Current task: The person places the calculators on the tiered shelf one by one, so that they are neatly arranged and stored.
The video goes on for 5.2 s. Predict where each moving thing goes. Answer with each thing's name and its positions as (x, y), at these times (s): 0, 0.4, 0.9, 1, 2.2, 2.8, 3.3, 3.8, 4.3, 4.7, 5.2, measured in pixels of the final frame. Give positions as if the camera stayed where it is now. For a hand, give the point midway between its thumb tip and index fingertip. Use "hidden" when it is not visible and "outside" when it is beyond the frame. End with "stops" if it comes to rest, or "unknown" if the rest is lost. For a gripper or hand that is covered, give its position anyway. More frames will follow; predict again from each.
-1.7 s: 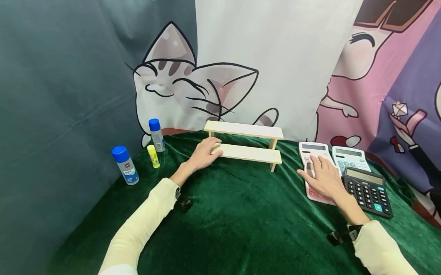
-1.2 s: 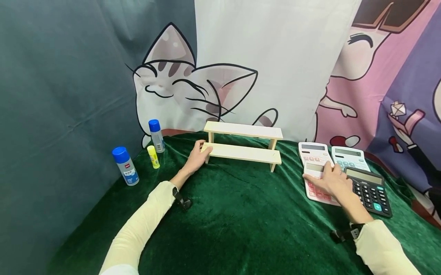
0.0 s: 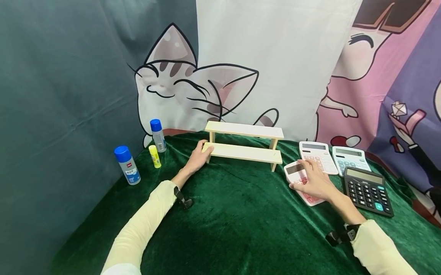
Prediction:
pink calculator: (305, 183) (306, 183) (301, 179) (300, 177) (269, 141) (242, 125) (240, 126) (244, 128) (243, 127) (239, 126) (236, 127)
right hand: (295, 173) (303, 183) (298, 181) (299, 180) (271, 148) (242, 131) (241, 129) (258, 134) (255, 135) (246, 137) (249, 138)

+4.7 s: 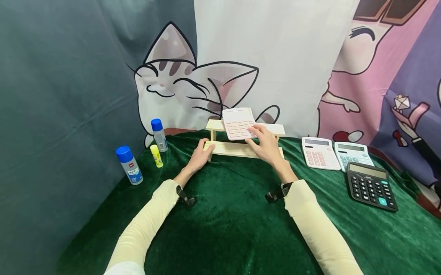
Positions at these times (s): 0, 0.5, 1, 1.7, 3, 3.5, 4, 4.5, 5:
right hand: (247, 134) (250, 136) (245, 136) (242, 136) (313, 142) (324, 148) (319, 156) (314, 156) (311, 156)

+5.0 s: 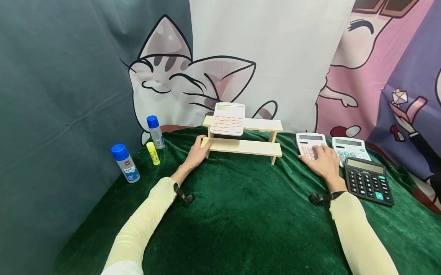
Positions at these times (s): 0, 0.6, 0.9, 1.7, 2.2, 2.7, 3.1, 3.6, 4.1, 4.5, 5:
white calculator with pale pink keys: (314, 148) (313, 148) (312, 147) (304, 135) (299, 129) (285, 118) (271, 120) (266, 122) stops
right hand: (308, 152) (308, 151) (309, 150) (303, 141) (297, 136) (284, 126) (269, 128) (264, 130) (276, 132) (270, 134) (274, 135)

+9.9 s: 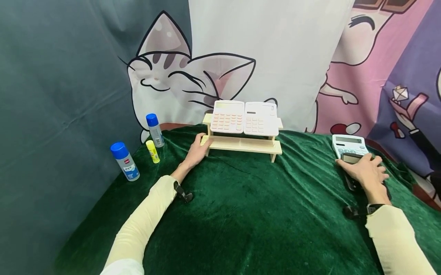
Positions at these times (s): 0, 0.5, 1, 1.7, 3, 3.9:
black calculator: (364, 176) (328, 165) (307, 167) (293, 175) (292, 171) (253, 152)
right hand: (358, 157) (319, 147) (296, 150) (281, 157) (291, 171) (252, 155)

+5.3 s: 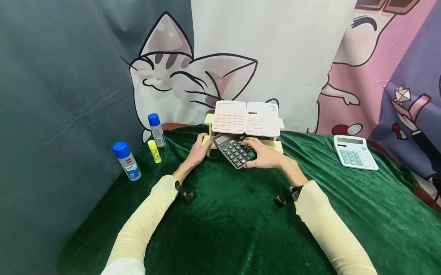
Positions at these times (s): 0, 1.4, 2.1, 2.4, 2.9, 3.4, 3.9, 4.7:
black calculator: (236, 150) (232, 147) (231, 146) (231, 145) (229, 144) (229, 144) (228, 143) hidden

